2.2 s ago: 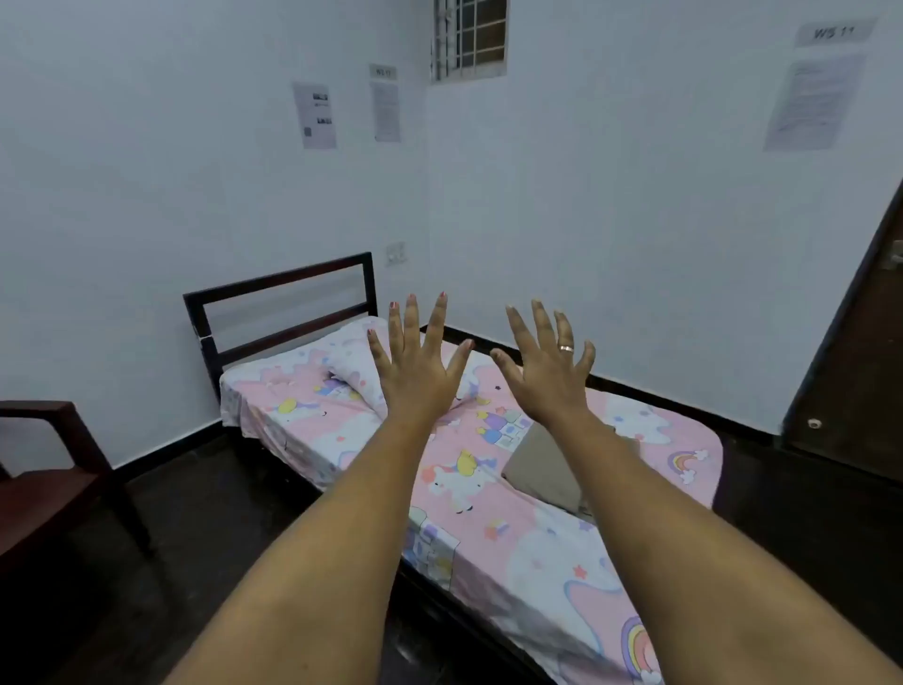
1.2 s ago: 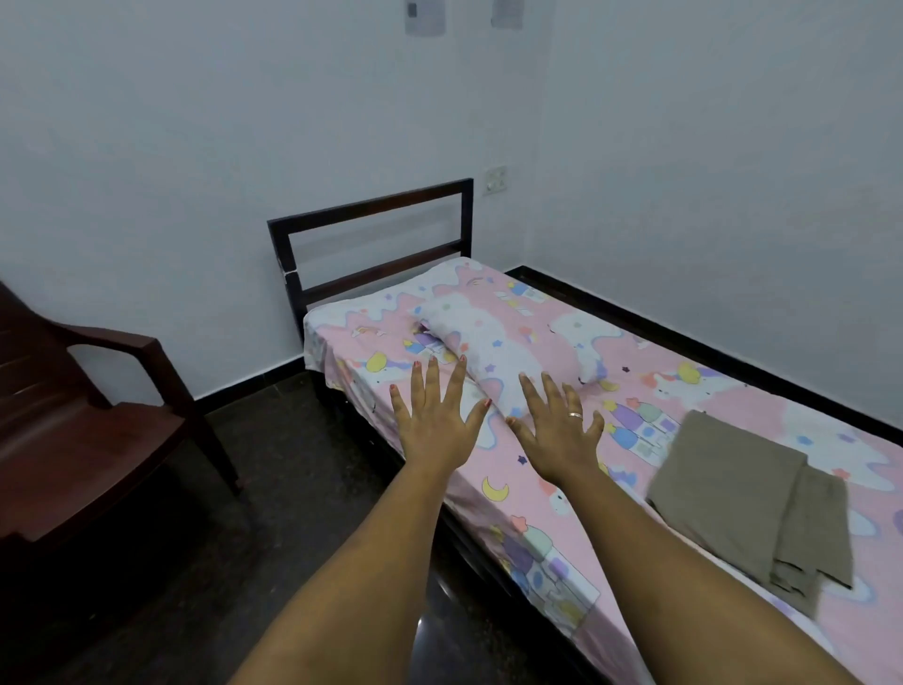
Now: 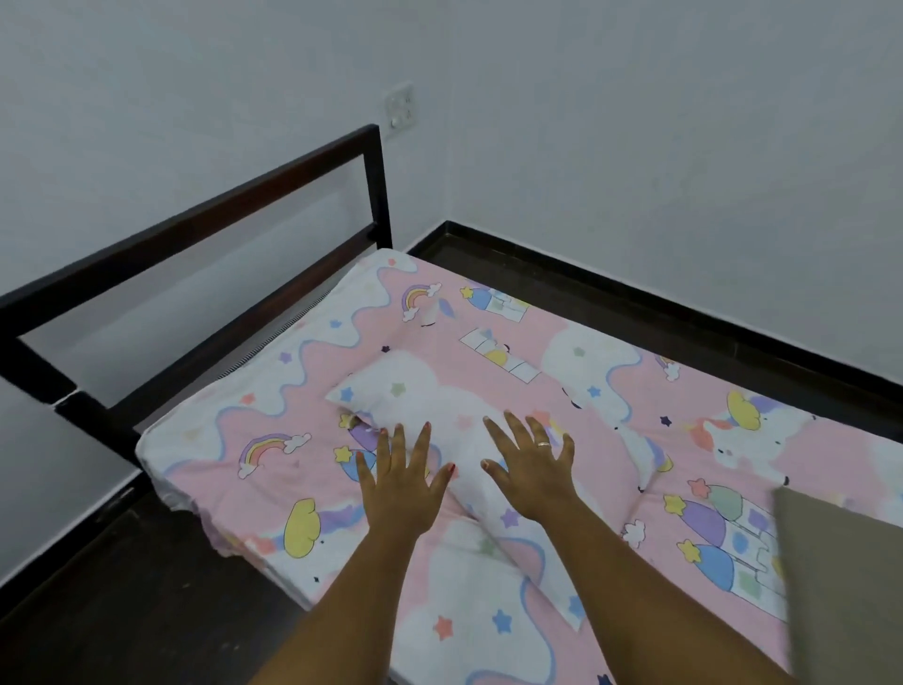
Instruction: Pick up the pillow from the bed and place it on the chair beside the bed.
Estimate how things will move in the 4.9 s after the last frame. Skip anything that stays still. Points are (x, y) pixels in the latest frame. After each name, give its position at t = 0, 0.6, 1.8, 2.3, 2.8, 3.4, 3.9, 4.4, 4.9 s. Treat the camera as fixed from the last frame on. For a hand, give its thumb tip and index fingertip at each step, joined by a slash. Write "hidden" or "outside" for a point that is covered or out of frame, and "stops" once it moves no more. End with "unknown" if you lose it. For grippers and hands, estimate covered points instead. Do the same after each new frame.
pink and white patterned pillow: (494, 431) (497, 434) (484, 424) (329, 374) outside outside outside outside outside
left hand: (447, 451)/(429, 449) (440, 423)/(428, 448) (398, 358)/(396, 390) (181, 342)/(196, 367) outside unknown
right hand: (484, 446)/(489, 413) (511, 382)/(526, 370) (512, 340)/(514, 356) (346, 250)/(354, 273) outside outside unknown

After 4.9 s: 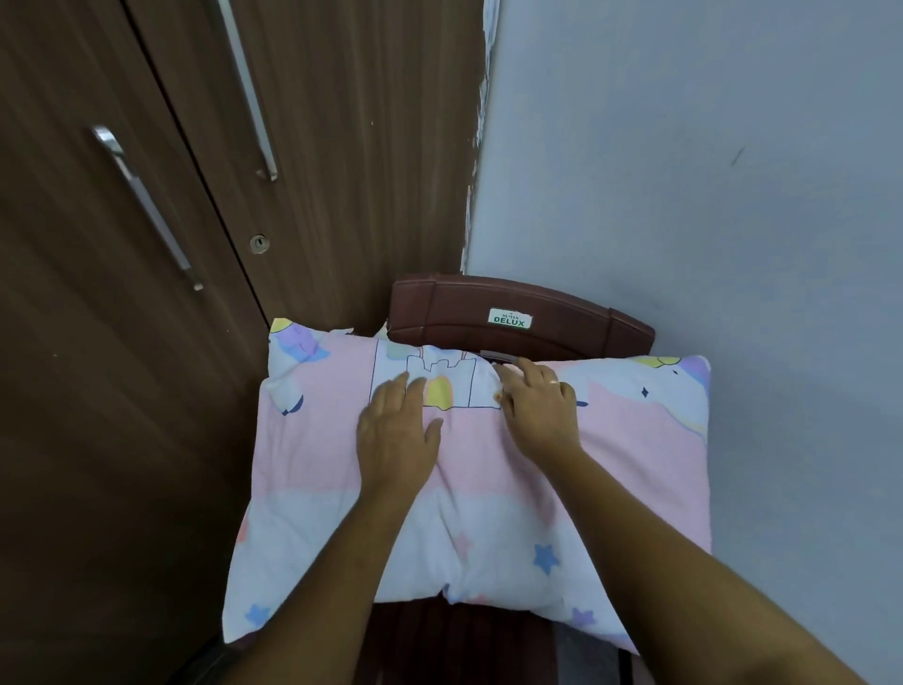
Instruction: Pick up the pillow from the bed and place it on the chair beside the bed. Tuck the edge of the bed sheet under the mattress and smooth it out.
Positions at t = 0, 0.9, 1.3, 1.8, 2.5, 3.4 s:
left hand: (438, 413)/(419, 374) (550, 452)/(541, 397) (748, 621)/(741, 540) outside unknown
right hand: (502, 393)/(499, 368) (592, 501)/(605, 470) (787, 644)/(844, 592) unknown

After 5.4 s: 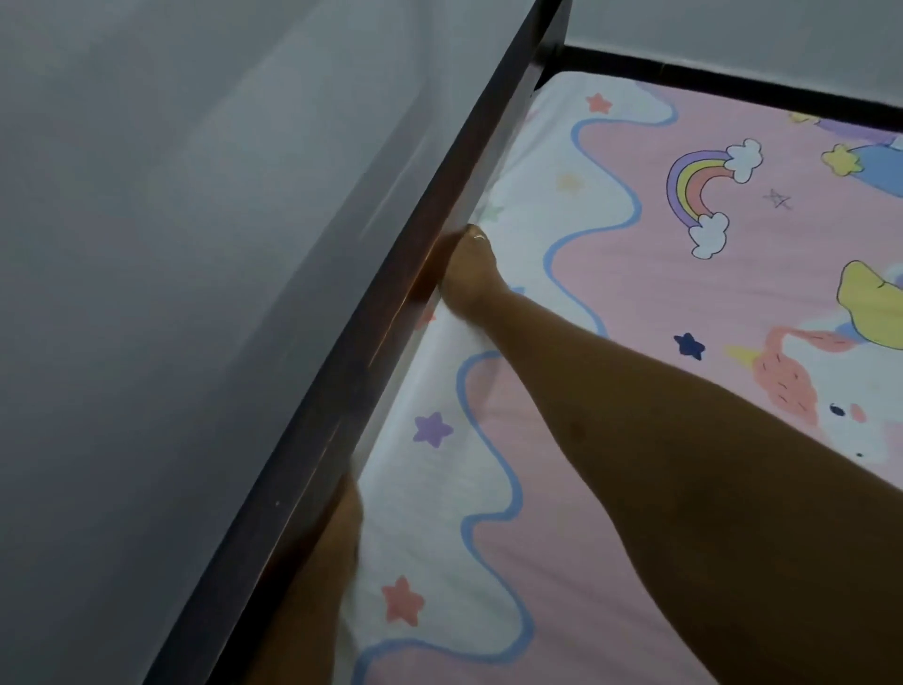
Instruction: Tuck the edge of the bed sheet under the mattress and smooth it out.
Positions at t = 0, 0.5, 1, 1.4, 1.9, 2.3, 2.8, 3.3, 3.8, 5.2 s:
pink unicorn-print bed sheet: hidden hidden (670, 488) (699, 539) (722, 608) (675, 580) (690, 621) (739, 618) (798, 643) (567, 614)

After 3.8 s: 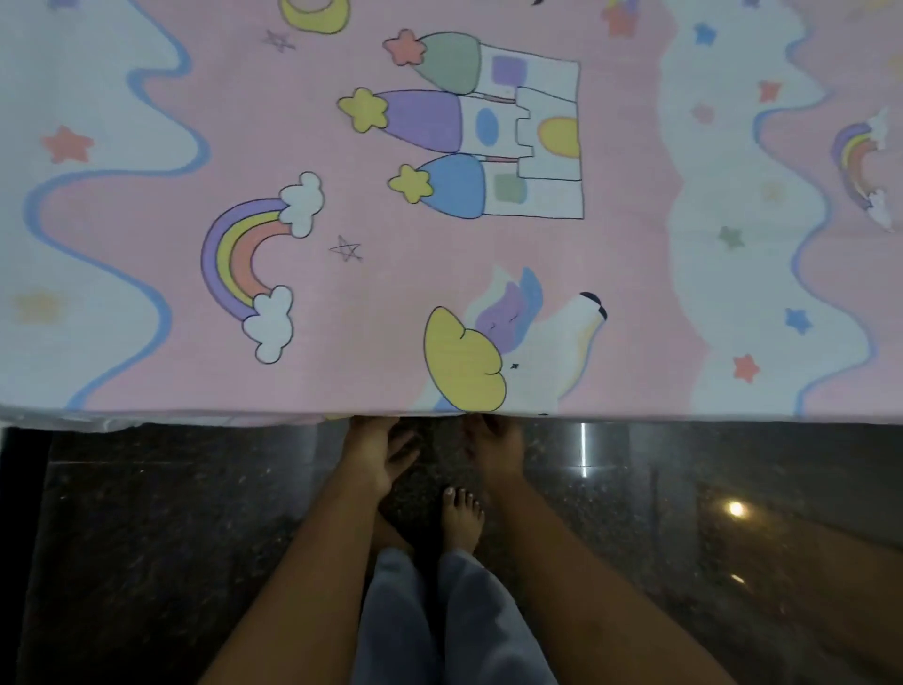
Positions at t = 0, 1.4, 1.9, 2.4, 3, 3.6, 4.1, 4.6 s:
pink unicorn-print bed sheet: (494, 212) (305, 263) (304, 262) (303, 257) (302, 250) (315, 243) (406, 164) (579, 196)
left hand: (396, 414)/(394, 406) (138, 396)/(163, 382) unknown
right hand: (466, 416)/(461, 419) (212, 466)/(218, 401) (202, 448)/(188, 394) (205, 458)/(181, 395) (204, 460)/(186, 399) (206, 458)/(196, 404) (239, 257)/(271, 218) (419, 286)/(424, 239)

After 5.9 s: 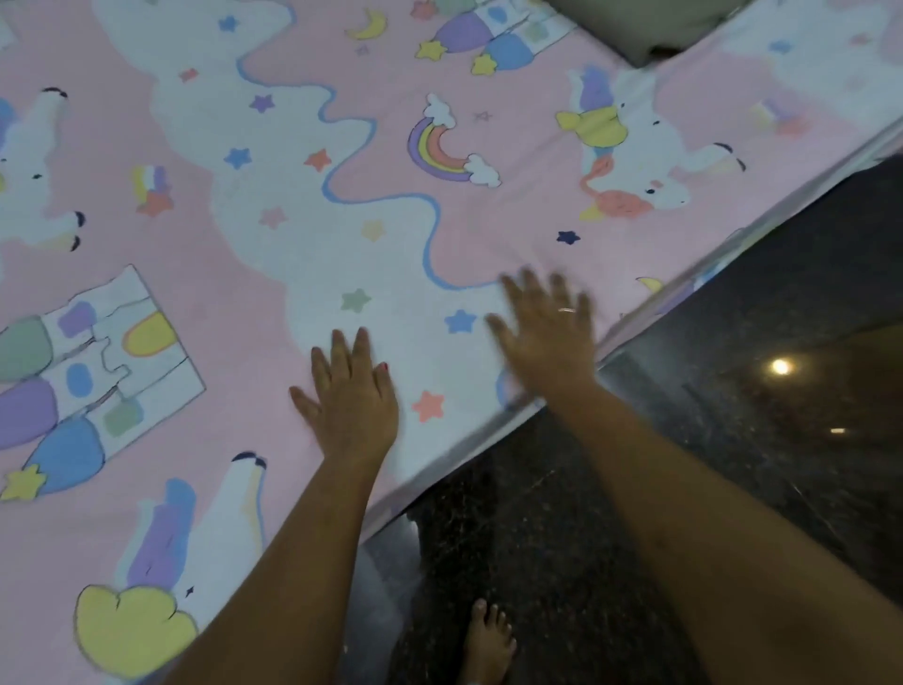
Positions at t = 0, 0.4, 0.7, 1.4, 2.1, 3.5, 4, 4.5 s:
pink unicorn-print bed sheet: (353, 254) (399, 185) (446, 148) (502, 113) (586, 76) (738, 43) (787, 13) (794, 10)
left hand: (377, 364)/(356, 329) (429, 296)/(414, 253) (472, 219)/(456, 186) (542, 172)/(535, 140) (665, 149)/(654, 115) (848, 34)/(808, 25) outside outside
right hand: (495, 327)/(512, 308) (439, 300)/(437, 266) (733, 194)/(759, 176) (664, 135)/(692, 119) (676, 129)/(661, 106) outside unknown

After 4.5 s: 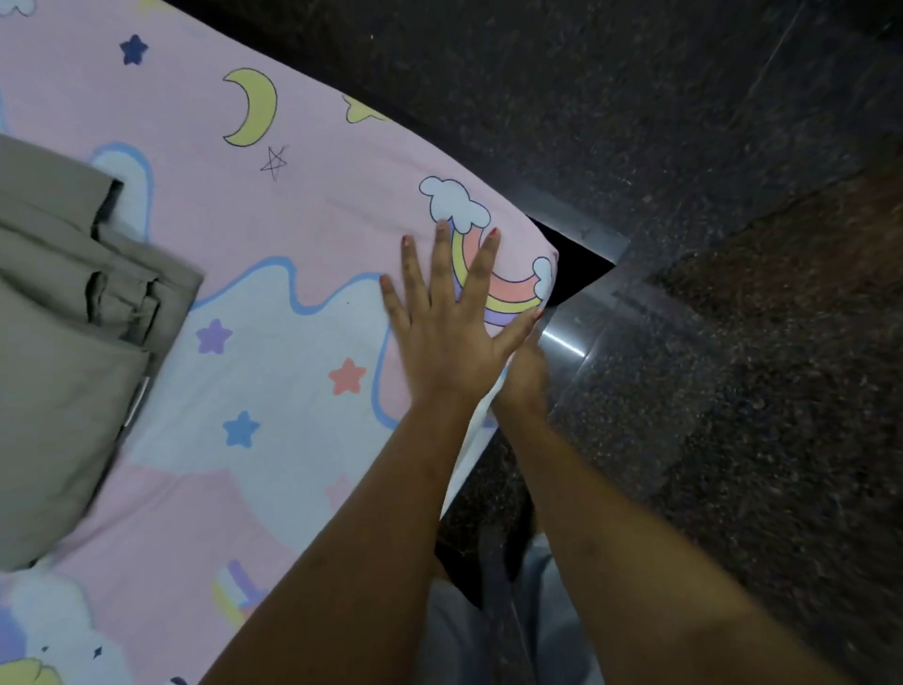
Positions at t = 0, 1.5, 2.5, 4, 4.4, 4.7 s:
pink unicorn-print bed sheet: (240, 339) (199, 376) (169, 437) (30, 410) outside outside
left hand: (533, 303)/(484, 230) (506, 273)/(472, 202) (236, 263)/(209, 275) (103, 134)/(156, 239) (3, 52)/(94, 135) outside
right hand: (497, 321)/(512, 315) (545, 296)/(554, 297) (232, 184)/(208, 170) (95, 101)/(56, 124) outside outside

